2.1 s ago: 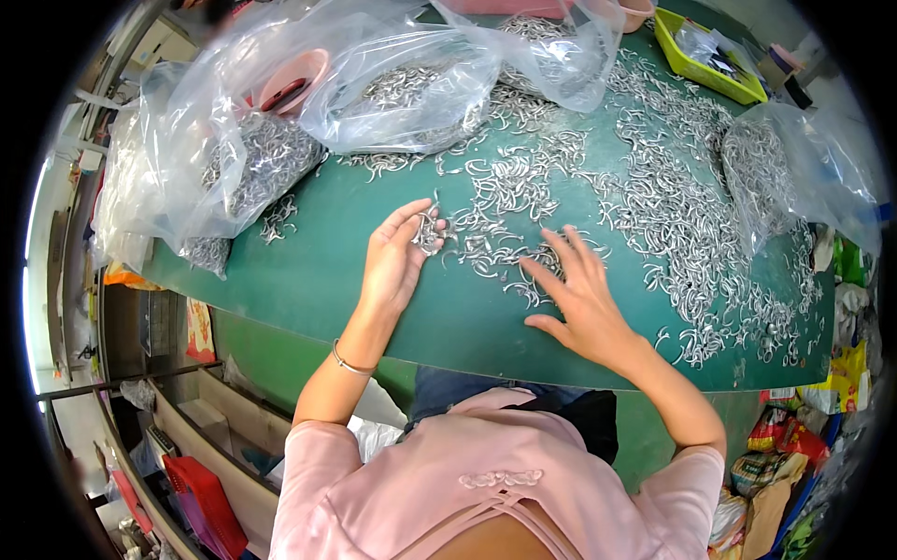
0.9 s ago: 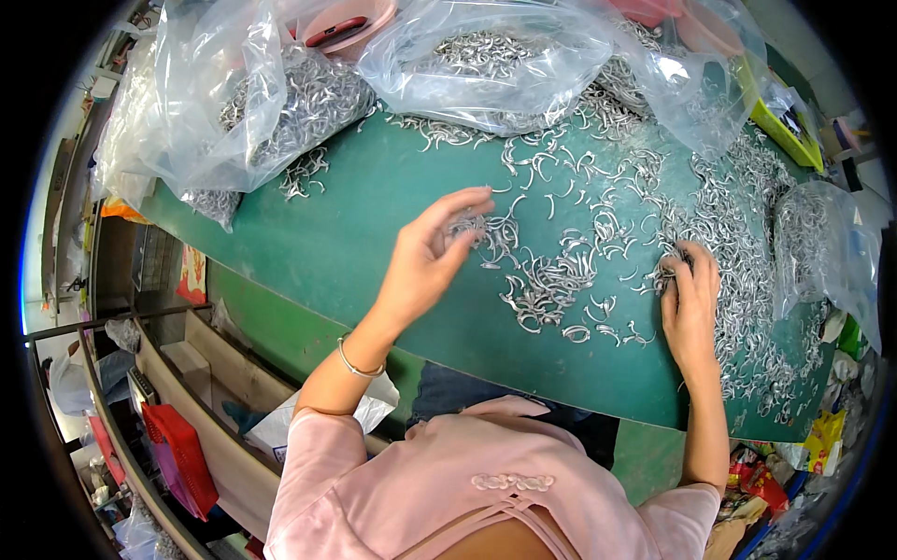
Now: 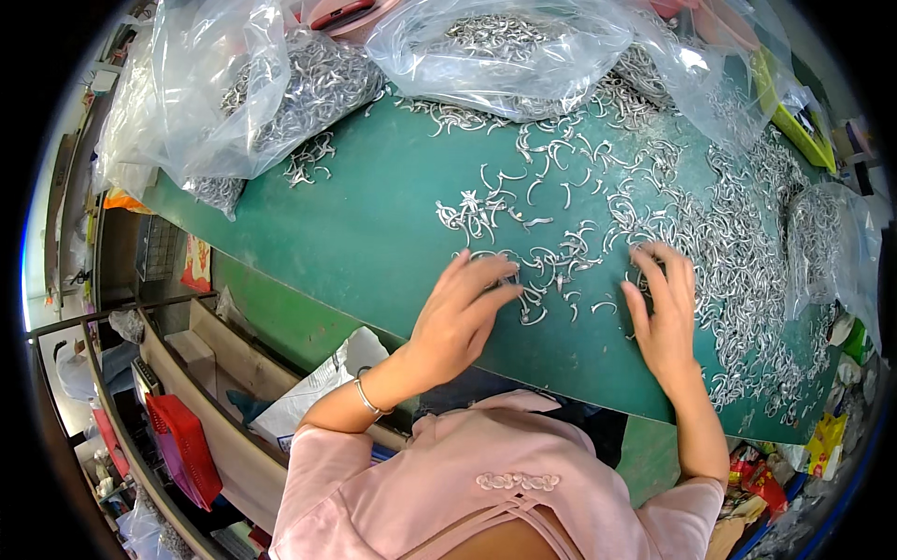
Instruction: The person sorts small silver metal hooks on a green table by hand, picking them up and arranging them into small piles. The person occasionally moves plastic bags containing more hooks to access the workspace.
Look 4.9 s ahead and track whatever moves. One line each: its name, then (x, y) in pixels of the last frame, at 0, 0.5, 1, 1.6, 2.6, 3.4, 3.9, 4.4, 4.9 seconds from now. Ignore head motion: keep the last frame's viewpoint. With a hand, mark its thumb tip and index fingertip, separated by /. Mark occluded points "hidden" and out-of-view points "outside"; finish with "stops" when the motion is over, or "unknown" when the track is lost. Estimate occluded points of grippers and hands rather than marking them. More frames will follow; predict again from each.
small bunch of silver metal hooks: (467, 214) (491, 249) hidden hidden hidden hidden hidden hidden hidden
loose pile of silver metal hooks: (549, 269) (544, 278) (532, 281) (513, 285) (513, 285) (545, 282) (557, 262) (565, 282) (570, 275)
curved silver metal hook: hidden hidden hidden hidden hidden hidden hidden (354, 184) (334, 194)
left hand: (494, 310)/(517, 288) (500, 321)/(521, 289) (469, 286)/(508, 288) (460, 242)/(452, 236) (493, 273)/(494, 233) (474, 270)/(485, 243) (538, 318)/(559, 287) (349, 193)/(345, 189) (521, 301)/(524, 273)
right hand: (625, 290)/(634, 252) (572, 253)/(573, 227) (509, 297)/(508, 288) (544, 245)/(541, 194) (642, 290)/(655, 234) (596, 303)/(598, 267) (572, 308)/(578, 302) (651, 283)/(663, 256) (604, 317)/(629, 262)

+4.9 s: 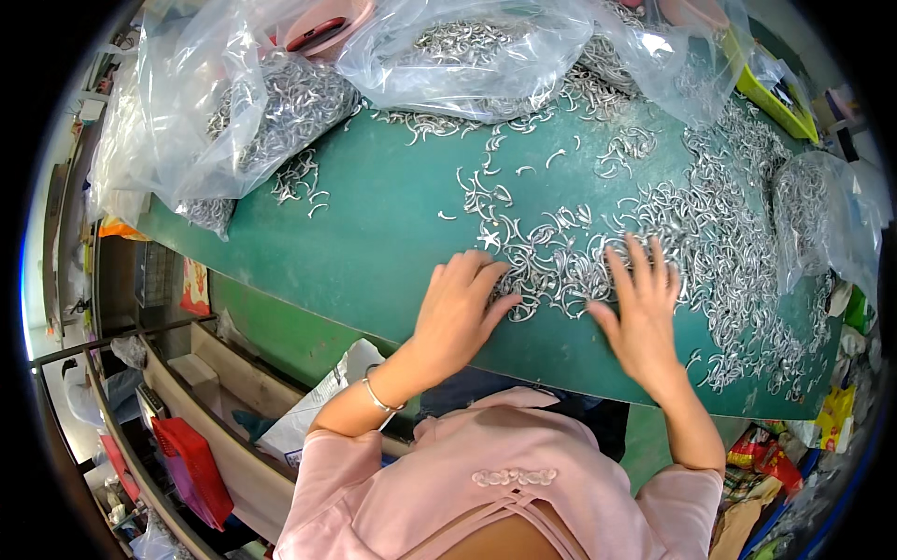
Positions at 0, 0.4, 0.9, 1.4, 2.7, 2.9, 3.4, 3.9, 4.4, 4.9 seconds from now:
loose pile of silver metal hooks: (554, 269) (573, 262) (575, 254) (567, 261) (512, 255) stops
left hand: (505, 299)/(506, 270) (525, 323)/(548, 282) (537, 332)/(580, 305) (502, 306)/(511, 281) (548, 350)/(569, 327) (574, 357)/(607, 329) (580, 337)/(607, 354) (518, 351)/(538, 339) (445, 305)/(446, 280) (469, 311)/(461, 280)
right hand: (592, 308)/(611, 250) (586, 356)/(587, 314) (638, 297)/(650, 267) (698, 284)/(700, 270) (708, 311)/(708, 301) (697, 328)/(694, 315) (609, 363)/(610, 349) (644, 302)/(639, 290) (572, 321)/(571, 303) (600, 290)/(602, 283)

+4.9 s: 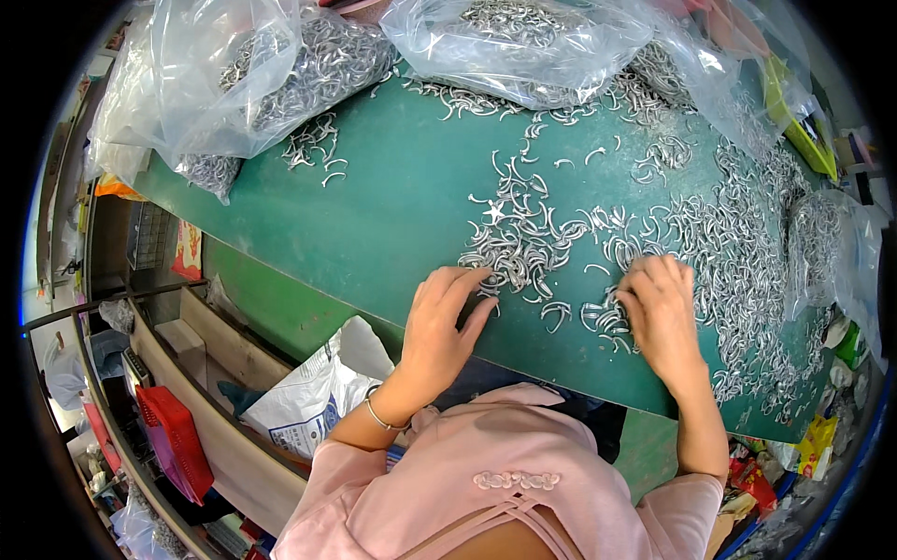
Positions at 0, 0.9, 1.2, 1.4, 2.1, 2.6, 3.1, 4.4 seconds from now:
loose pile of silver metal hooks: (526, 249) (543, 254) (546, 254) (548, 254) (548, 254) (520, 260) (567, 260) (641, 283)
left hand: (488, 302)/(486, 270) (461, 284)/(458, 254) (469, 285)/(471, 261) (476, 295)/(479, 272) (480, 303)/(518, 302) (310, 177)/(305, 147) (509, 317)/(522, 269) (592, 284)/(629, 257)
right hand: (622, 295)/(626, 288) (598, 290)/(609, 273) (596, 295)/(604, 284) (608, 295)/(616, 284) (534, 290)/(531, 257) (574, 304)/(558, 253) (607, 357)/(604, 295) (661, 337)/(706, 303)

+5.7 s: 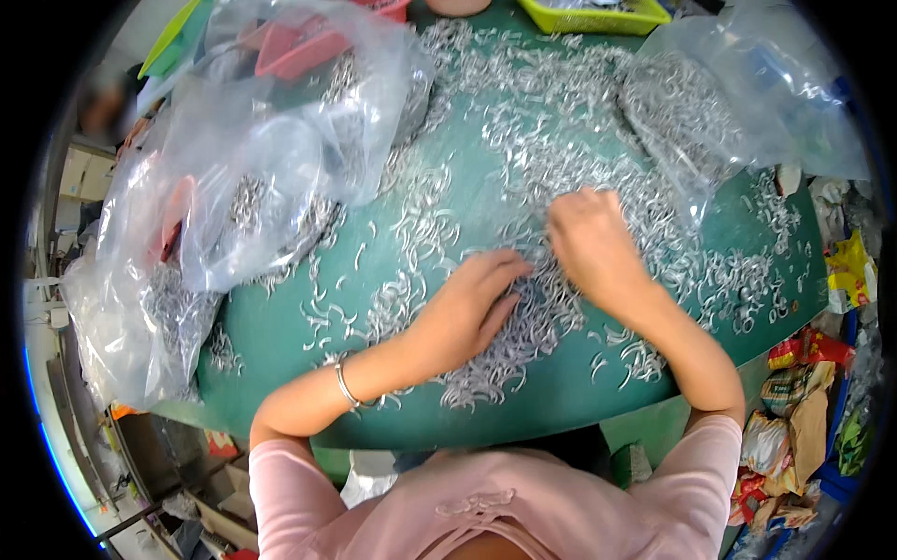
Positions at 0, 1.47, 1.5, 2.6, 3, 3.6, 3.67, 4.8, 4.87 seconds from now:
loose pile of silver metal hooks: (512, 322) (391, 330) (391, 328) (396, 300) (396, 300) (396, 300) (396, 300) (379, 337) (379, 343)
small handful of silver metal pieces: hidden hidden hidden (325, 380) (331, 385) (316, 388) (306, 382) hidden hidden
left hand: (513, 301)/(529, 264) (401, 422)/(412, 392) (408, 422)/(420, 392) (335, 384)/(322, 374) (340, 381)/(335, 376) (312, 386)/(311, 366) (303, 383)/(301, 360) (180, 232)/(170, 204) (231, 303)/(222, 276)
right hand: (561, 233)/(556, 224) (463, 355)/(441, 325) (455, 354)/(435, 323) (371, 369)/(356, 348) (336, 316)/(340, 309) (370, 378)/(334, 347) (390, 388)/(354, 356) (459, 408)/(427, 375) (454, 423)/(418, 396)

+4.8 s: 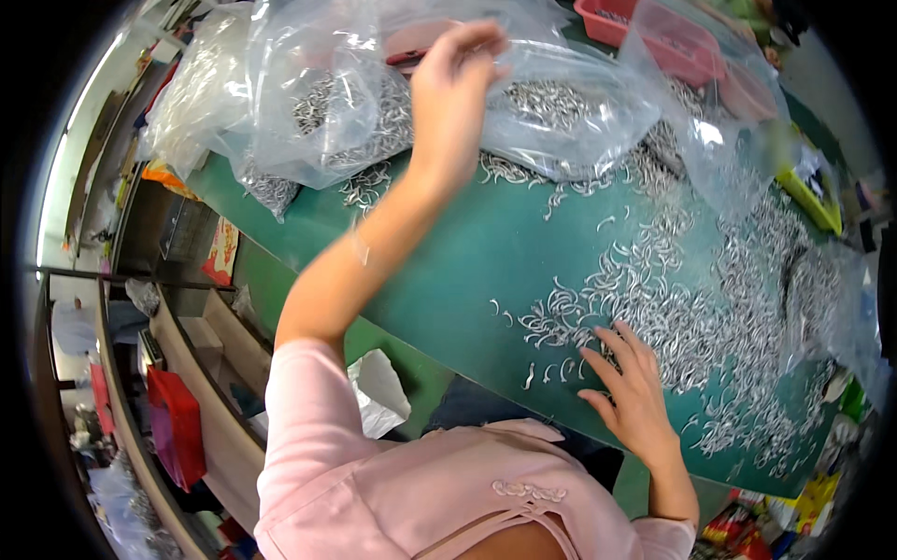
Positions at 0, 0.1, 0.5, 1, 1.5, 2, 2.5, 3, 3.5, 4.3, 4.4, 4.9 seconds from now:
loose pile of silver metal hooks: (631, 301) (626, 306) (619, 300) (612, 287) stops
left hand: (494, 58)/(494, 29) (508, 162)/(523, 134) (519, 382)/(527, 348) (525, 328)/(537, 309) (511, 302)/(517, 293) (473, 277)/(478, 271) (460, 273)/(464, 250) (485, 319)/(488, 305) (467, 300)/(473, 283) (458, 317)/(469, 308) (455, 316)/(468, 307) (450, 320)/(464, 308)
right hand: (585, 395)/(589, 353) (566, 406)/(562, 366) (609, 361)/(612, 340) (573, 324)/(574, 301) (573, 292)/(576, 280) (545, 295)/(537, 287) (524, 254)/(523, 242) (515, 329)/(514, 310) (488, 287)/(486, 274) (558, 347)/(558, 329) (555, 343)/(553, 329) (572, 338)/(574, 328)

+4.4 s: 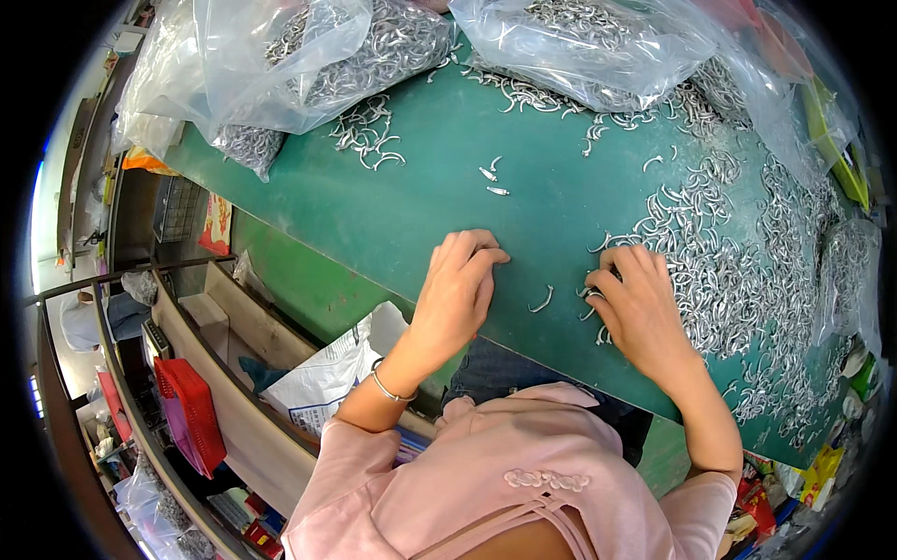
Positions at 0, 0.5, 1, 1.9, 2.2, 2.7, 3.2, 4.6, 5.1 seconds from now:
left hand: (485, 269)/(501, 259) (479, 274)/(496, 259) (585, 293)/(601, 275) (512, 247)/(517, 238) (445, 227)/(448, 213) (494, 258)/(502, 233) (574, 312)/(592, 291) (618, 316)/(636, 300) (610, 327)/(627, 308)
right hand: (600, 300)/(601, 284) (619, 295)/(623, 283) (624, 297)/(626, 286) (554, 253)/(558, 240) (506, 207)/(511, 192) (614, 284)/(616, 257) (699, 318)/(709, 303) (678, 332)/(691, 320) (674, 319)/(682, 311)

